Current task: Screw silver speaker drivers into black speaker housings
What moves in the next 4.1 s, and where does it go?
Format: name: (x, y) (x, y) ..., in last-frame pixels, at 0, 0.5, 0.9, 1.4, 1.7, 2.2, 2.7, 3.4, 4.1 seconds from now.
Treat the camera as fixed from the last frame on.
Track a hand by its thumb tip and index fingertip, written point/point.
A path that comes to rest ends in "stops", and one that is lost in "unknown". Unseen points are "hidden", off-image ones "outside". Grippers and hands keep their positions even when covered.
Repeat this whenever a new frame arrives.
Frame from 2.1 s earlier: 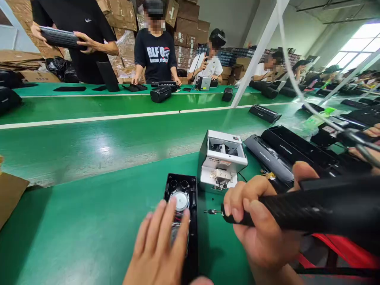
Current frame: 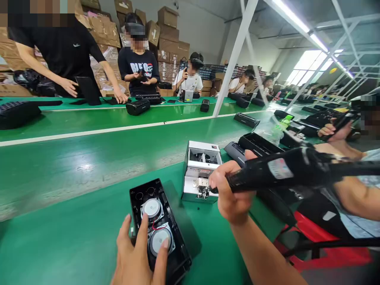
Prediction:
black electric screwdriver: (270, 172) (251, 175) (214, 180) (201, 178) (191, 182) (196, 182) (246, 151) (229, 236) (228, 226)
black speaker housing with two drivers: (159, 231) (160, 237) (159, 238) (160, 239) (159, 238) (156, 231) (160, 237) (163, 236) (163, 236)
left hand: (158, 237)/(146, 212) (151, 222)/(157, 227) (146, 220)/(155, 208) (149, 221)/(155, 208) (147, 216)/(153, 207) (146, 218)/(149, 208) (148, 215)/(153, 206) (149, 219)/(155, 209) (149, 218)/(155, 208)
right hand: (218, 173)/(247, 149) (207, 191)/(225, 161) (172, 199)/(188, 173) (167, 200)/(178, 178) (161, 205)/(171, 191) (170, 200)/(176, 190) (207, 169)/(224, 148) (190, 238)/(211, 205) (185, 236)/(198, 209)

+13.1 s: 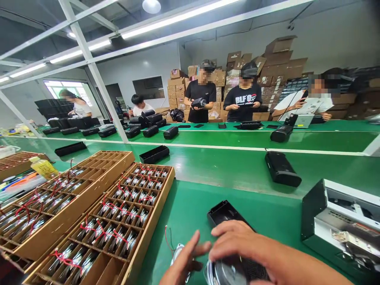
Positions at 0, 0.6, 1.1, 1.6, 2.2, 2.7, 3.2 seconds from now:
black speaker housing: (237, 237) (237, 237) (261, 265) (257, 264) stops
silver speaker driver: (224, 272) (275, 262) (255, 236) (250, 243) stops
right hand: outside/(214, 264) outside/(256, 248) outside/(270, 247) outside/(270, 257) outside/(269, 255) stops

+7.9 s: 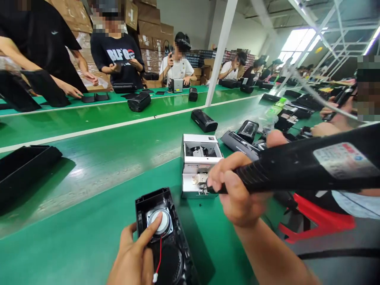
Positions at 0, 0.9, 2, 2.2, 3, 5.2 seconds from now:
black electric screwdriver: (303, 166) (230, 215) (263, 230) (267, 227) (251, 222) hidden
black speaker housing: (165, 241) (174, 244) (167, 243) (167, 243) (168, 244) (170, 248)
silver speaker driver: (159, 222) (159, 215) (157, 214) (157, 214) (158, 215) (160, 217)
left hand: (140, 240)/(156, 218) (147, 236)/(162, 208) (174, 235)/(177, 233) (173, 235)/(175, 235) (180, 245)/(166, 214) (134, 282)/(120, 249)
right hand: (224, 175)/(255, 148) (183, 219)/(183, 206) (231, 233)/(232, 229) (233, 233)/(240, 200) (211, 231)/(236, 181) unknown

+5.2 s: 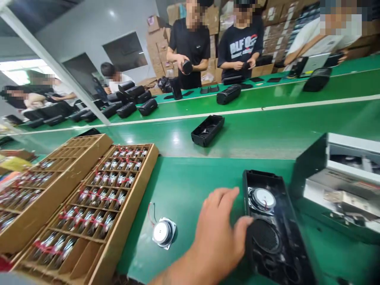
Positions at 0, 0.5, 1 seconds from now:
silver speaker driver: (163, 233) (213, 235) (289, 238)

